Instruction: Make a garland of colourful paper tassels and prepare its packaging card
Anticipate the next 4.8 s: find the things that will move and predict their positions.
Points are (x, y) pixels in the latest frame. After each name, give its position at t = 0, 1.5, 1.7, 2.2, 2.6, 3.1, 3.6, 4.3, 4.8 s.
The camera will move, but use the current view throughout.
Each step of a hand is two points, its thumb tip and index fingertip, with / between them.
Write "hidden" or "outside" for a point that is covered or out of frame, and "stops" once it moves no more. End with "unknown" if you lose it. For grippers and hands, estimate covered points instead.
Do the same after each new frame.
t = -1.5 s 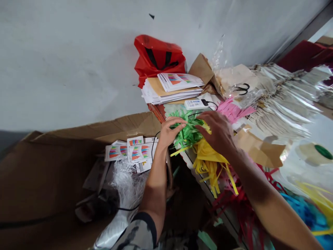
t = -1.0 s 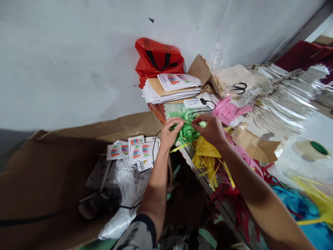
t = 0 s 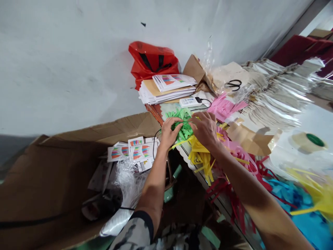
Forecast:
light green fringed tissue sheet: hidden (287, 158) (264, 170) stops
light green tissue tassel: hidden hidden hidden hidden (187, 125) (261, 107) outside hidden outside
left hand: (182, 123)/(182, 122) (175, 118)/(178, 117) (179, 121)/(182, 120) (179, 122)/(182, 120) (176, 121)/(178, 119) (169, 118)/(171, 117) (183, 128)/(181, 117) unknown
right hand: (190, 122)/(187, 122) (295, 137)/(299, 130) (236, 144)/(233, 137) (189, 123)/(189, 126) (196, 119)/(192, 117) (312, 96)/(294, 105) outside unknown

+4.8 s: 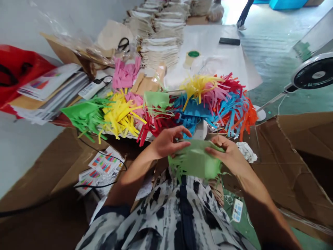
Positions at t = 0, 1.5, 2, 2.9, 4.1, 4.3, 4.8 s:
light green tissue tassel: (197, 160) (200, 141) (200, 141) (203, 140) stops
left hand: (190, 142)/(188, 137) (193, 142)/(191, 143) (191, 139)/(189, 139) (200, 152)/(205, 148) (199, 145)/(201, 143) (198, 149)/(201, 146) (199, 144)/(196, 145)
right hand: (205, 147)/(213, 148) (210, 144)/(211, 145) (208, 139)/(212, 143) (213, 153)/(206, 146) (208, 149)/(207, 146) (210, 152)/(208, 149) (210, 148)/(210, 147)

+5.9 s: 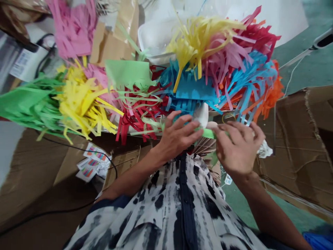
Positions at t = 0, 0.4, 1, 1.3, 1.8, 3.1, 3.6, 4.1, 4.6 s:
light green tissue tassel: (206, 133) (198, 132) (204, 131) (202, 130) (202, 129) (205, 131) (197, 130) (205, 131) (205, 129)
left hand: (197, 132)/(202, 130) (169, 130)/(175, 135) (199, 133)/(199, 133) (194, 129)/(189, 129) (195, 127)/(198, 125) (198, 132)/(202, 132) (186, 133)/(188, 126) (196, 129)/(197, 128) (197, 127)/(192, 126)
right hand: (215, 136)/(211, 131) (228, 147)/(219, 142) (211, 137)/(212, 135) (217, 132)/(218, 133) (214, 133)/(209, 132) (213, 136)/(210, 135) (214, 136)/(210, 135) (212, 133)/(211, 132) (215, 130)/(216, 131)

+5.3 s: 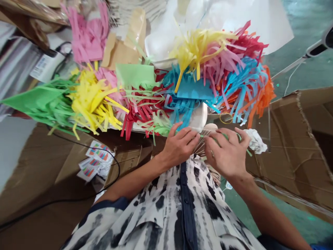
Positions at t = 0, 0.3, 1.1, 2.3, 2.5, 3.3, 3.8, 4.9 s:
light green tissue tassel: (203, 136) (198, 138) (179, 156) (133, 133) (120, 131) (145, 148) (151, 147) (176, 87)
left hand: (196, 141)/(201, 138) (194, 144)/(196, 144) (192, 143)/(186, 143) (135, 122)/(141, 124) (127, 120)/(132, 122) (153, 136)/(154, 137) (164, 143)/(157, 128) (161, 122)/(162, 125)
right hand: (207, 139)/(205, 139) (202, 142)/(199, 143) (191, 131)/(193, 133) (153, 55)/(155, 53) (149, 48)/(156, 48) (159, 130)/(162, 132) (168, 133)/(172, 136) unknown

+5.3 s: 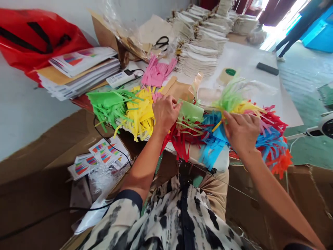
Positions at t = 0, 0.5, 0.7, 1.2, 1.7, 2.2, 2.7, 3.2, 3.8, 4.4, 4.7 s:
light green fringed tissue sheet: (190, 114) (216, 138) (223, 174) (233, 186) (234, 200) (222, 201) (220, 178) (229, 173) (229, 169) (226, 166) (226, 166)
light green tissue tassel: (229, 97) (219, 105) stops
left hand: (180, 102)/(176, 104) (209, 130)/(205, 129) (236, 178)/(240, 181) (249, 186)/(240, 166) (239, 196)/(237, 194) (243, 196)/(237, 187) (223, 164)/(222, 161) (224, 184)/(236, 178) (224, 167)/(222, 166) (220, 159)/(220, 155) (230, 181)/(239, 176)
right hand: (224, 121)/(223, 112) (238, 141)/(237, 118) unknown

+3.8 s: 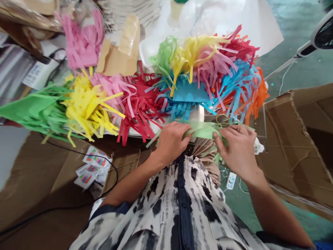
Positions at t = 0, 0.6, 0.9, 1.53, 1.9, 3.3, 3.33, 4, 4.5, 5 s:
left hand: (191, 132)/(191, 131) (187, 125)/(187, 121) (200, 144)/(208, 135) (184, 139)/(184, 137) (198, 139)/(199, 136) (188, 127)/(184, 127) (188, 127)/(184, 126) (177, 130)/(183, 135) (196, 133)/(195, 133) (192, 127)/(186, 127)
right hand: (214, 135)/(217, 141) (211, 128)/(216, 137) (212, 127)/(216, 131) (215, 144)/(211, 140) (211, 138)/(210, 136) (212, 130)/(215, 132) (212, 129)/(214, 130) (220, 146)/(210, 140) (213, 138)/(211, 122) (210, 130)/(211, 132)

